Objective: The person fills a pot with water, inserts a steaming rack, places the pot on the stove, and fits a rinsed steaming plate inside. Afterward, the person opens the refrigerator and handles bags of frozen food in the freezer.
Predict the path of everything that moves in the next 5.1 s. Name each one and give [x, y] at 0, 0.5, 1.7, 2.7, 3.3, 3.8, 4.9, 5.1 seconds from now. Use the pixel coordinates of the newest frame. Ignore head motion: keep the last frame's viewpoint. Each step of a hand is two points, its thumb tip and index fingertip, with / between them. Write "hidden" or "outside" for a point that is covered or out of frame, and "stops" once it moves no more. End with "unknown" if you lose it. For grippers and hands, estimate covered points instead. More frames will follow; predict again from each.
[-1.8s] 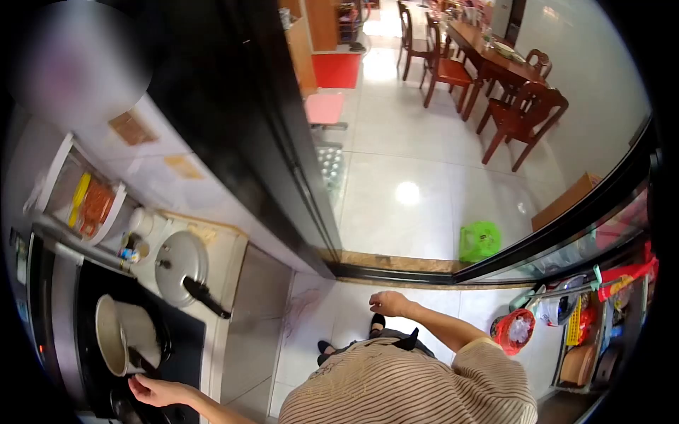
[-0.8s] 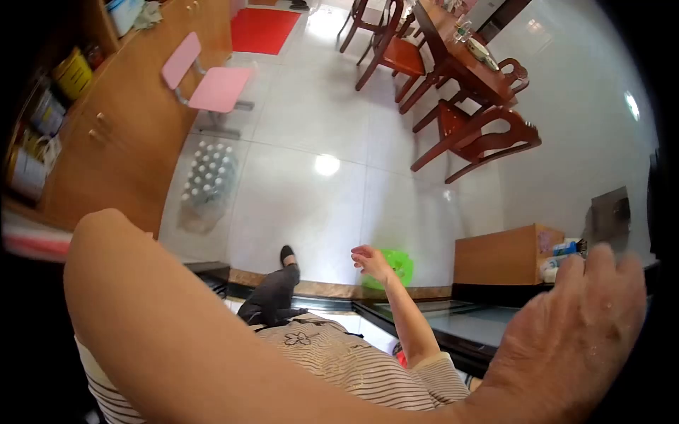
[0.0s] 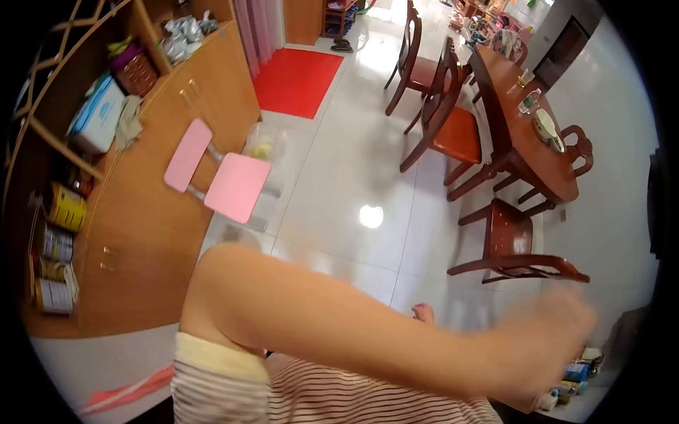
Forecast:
left hand: [521, 363]/[545, 341] [209, 177]/[210, 181] [298, 41]/[297, 42] [344, 6]/[343, 5] outside outside outside outside
right hand: [412, 309]/[413, 309] [404, 200]/[420, 196] [388, 39]/[396, 44] [410, 18]/[414, 22] [418, 15]/[419, 18] outside/[422, 1] outside outside

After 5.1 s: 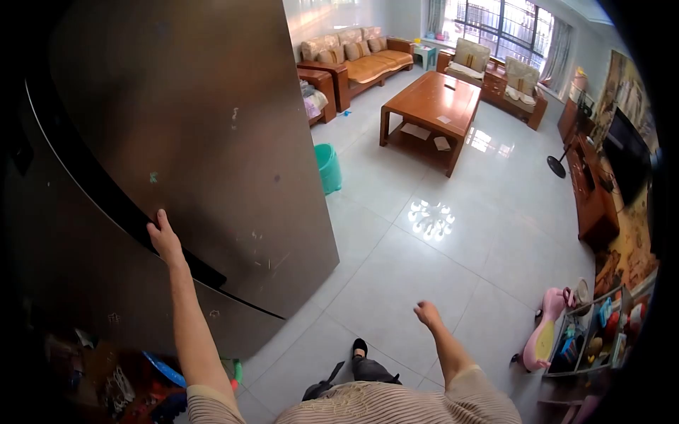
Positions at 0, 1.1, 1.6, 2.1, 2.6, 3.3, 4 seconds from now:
steel refrigerator door: [212, 148] [361, 160] [394, 139] [371, 123] [344, 141] stops
steel freezer door with display: [80, 249] [80, 249] [80, 249] [81, 266] [77, 315] [60, 363] [53, 352]
left hand: [160, 210]/[161, 218] [346, 348]/[344, 333] [278, 312]/[268, 299] [196, 271]/[189, 267] [213, 360]/[205, 361] outside [101, 307]/[94, 304]
right hand: [412, 310]/[417, 306] [381, 297]/[400, 267] [467, 205]/[465, 198] [453, 176]/[458, 170] [427, 273]/[426, 276] [264, 325]/[263, 318] [153, 264]/[149, 259]

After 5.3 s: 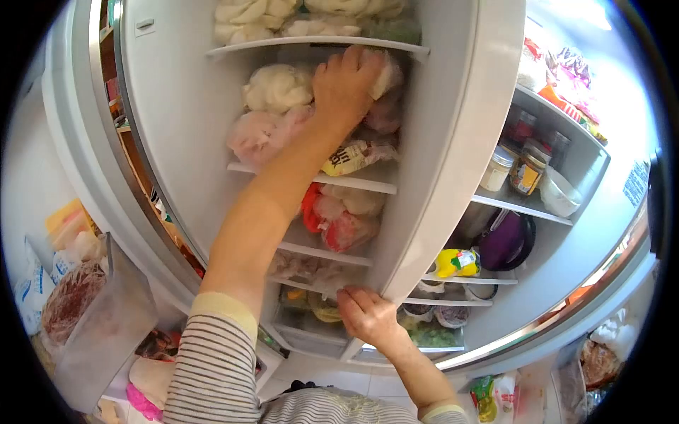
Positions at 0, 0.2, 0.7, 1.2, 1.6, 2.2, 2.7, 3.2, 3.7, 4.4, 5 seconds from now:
clear bag of yellowish dumplings: [377, 74] [368, 85] [326, 250] [315, 295] [311, 324] [318, 353] [328, 357] [336, 326] [318, 320] [312, 342] [314, 356]
left hand: [361, 78]/[374, 59] [346, 95]/[332, 70] [302, 283]/[293, 246] [263, 320]/[288, 288] [279, 332]/[287, 305] [297, 364]/[301, 353] [302, 359]/[300, 347] [304, 317]/[298, 281] [294, 305]/[288, 283] [285, 338]/[281, 327] [295, 362]/[292, 339]
right hand: [348, 303]/[344, 295] [341, 306]/[344, 286] [338, 276]/[376, 223] [321, 306]/[345, 248] [329, 308]/[325, 279] [325, 347]/[328, 325] [350, 344]/[341, 334] [375, 327]/[350, 307] [356, 306]/[337, 300] [333, 343]/[328, 316] [326, 354]/[326, 328]

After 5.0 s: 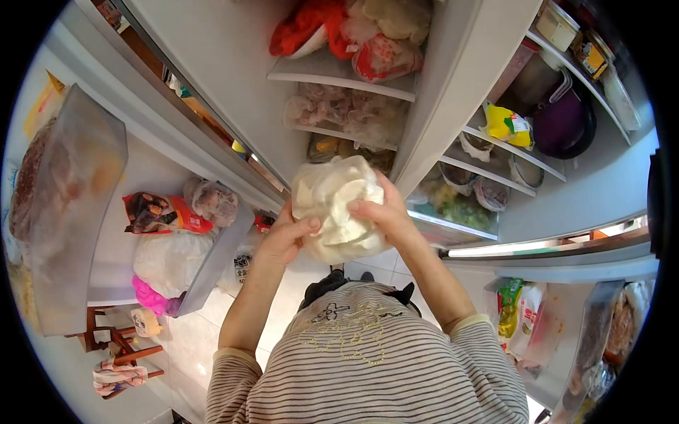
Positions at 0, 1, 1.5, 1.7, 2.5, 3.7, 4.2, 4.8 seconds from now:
clear bag of yellowish dumplings: [337, 209] [332, 239] [348, 241] [352, 240] [354, 242] [322, 232] [308, 187] [346, 127]
clear bag of frozen meat pieces: [373, 117] [373, 117] [373, 117] [373, 117] [373, 117] [362, 119] [369, 116] [359, 222]
left hand: [313, 216]/[313, 189] [316, 248]/[330, 236] [350, 258]/[335, 229] [356, 262]/[342, 228] [343, 246]/[349, 237] [306, 235]/[314, 228] [286, 190]/[300, 180] [329, 120]/[335, 119]
right hand: [352, 203]/[355, 172] [339, 258]/[346, 227] [360, 250]/[365, 224] [364, 256]/[368, 224] [364, 247]/[375, 219] [377, 72]/[395, 70] [368, 110]/[390, 105] [367, 222]/[382, 218]

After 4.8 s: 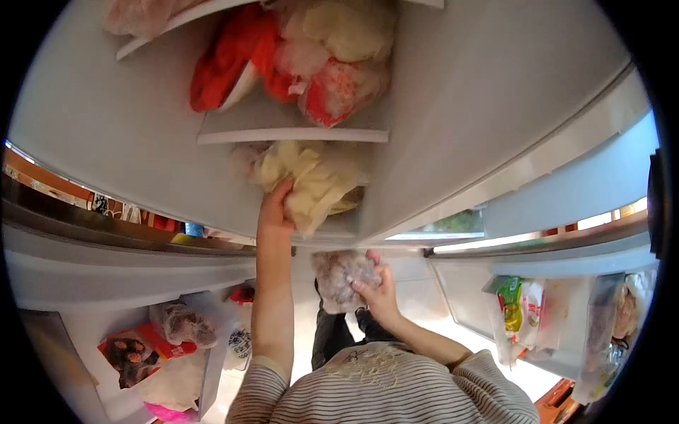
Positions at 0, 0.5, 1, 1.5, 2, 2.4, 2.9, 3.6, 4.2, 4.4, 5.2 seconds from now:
clear bag of yellowish dumplings: [306, 180] [350, 163] [339, 169] [269, 181] [258, 208] [270, 205] [270, 214] [248, 233] [249, 227] [255, 222] [246, 196]
clear bag of frozen meat pieces: [345, 280] [342, 283] [342, 269] [331, 241] [315, 150] [305, 153] [290, 154] [310, 149] stops
clear bag of white dumplings: [347, 29] [347, 29] [347, 29] [347, 29] [347, 29] [347, 29] [347, 29] [365, 45] [372, 32] [362, 30] [276, 77]
left hand: [284, 178]/[290, 171] [327, 72]/[328, 73] [302, 106]/[308, 104] [248, 181]/[253, 172] [233, 239]/[234, 224] [242, 234]/[247, 219] [235, 246]/[245, 224] [212, 256]/[235, 226] [214, 248]/[234, 219] [218, 245]/[237, 219] [223, 216]/[240, 189]
right hand: [355, 283]/[370, 274] [348, 287]/[362, 278] [343, 271]/[356, 260] [339, 248]/[360, 221] [352, 124]/[365, 123] [322, 128]/[337, 124] [313, 126]/[321, 122] [283, 29]/[304, 14] [307, 5]/[335, 1] [285, 20]/[321, 4] [306, 152]/[285, 111]

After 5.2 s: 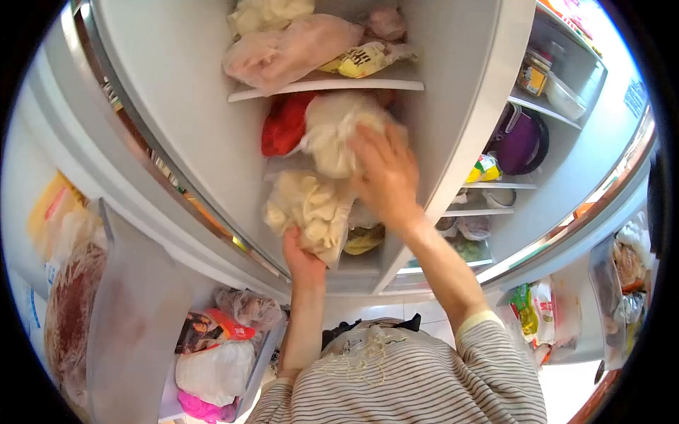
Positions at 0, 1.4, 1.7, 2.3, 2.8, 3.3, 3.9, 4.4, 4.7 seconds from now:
clear bag of yellowish dumplings: [309, 212] [447, 294] [446, 304] [440, 303] [431, 317] [420, 332] outside outside outside
clear bag of white dumplings: [345, 130] [430, 253] [430, 266] [439, 283] [439, 263] [417, 300] [304, 415] outside outside
left hand: [292, 224]/[303, 209] [436, 269]/[406, 235] [428, 285]/[406, 249] [425, 296]/[409, 283] [418, 279]/[420, 282] [412, 311]/[402, 292] outside/[285, 416] outside outside
right hand: [362, 169]/[355, 145] [468, 262]/[454, 237] [470, 276]/[456, 249] [451, 298]/[465, 274] [444, 279]/[457, 257] [441, 308]/[435, 292] outside/[312, 407] outside outside

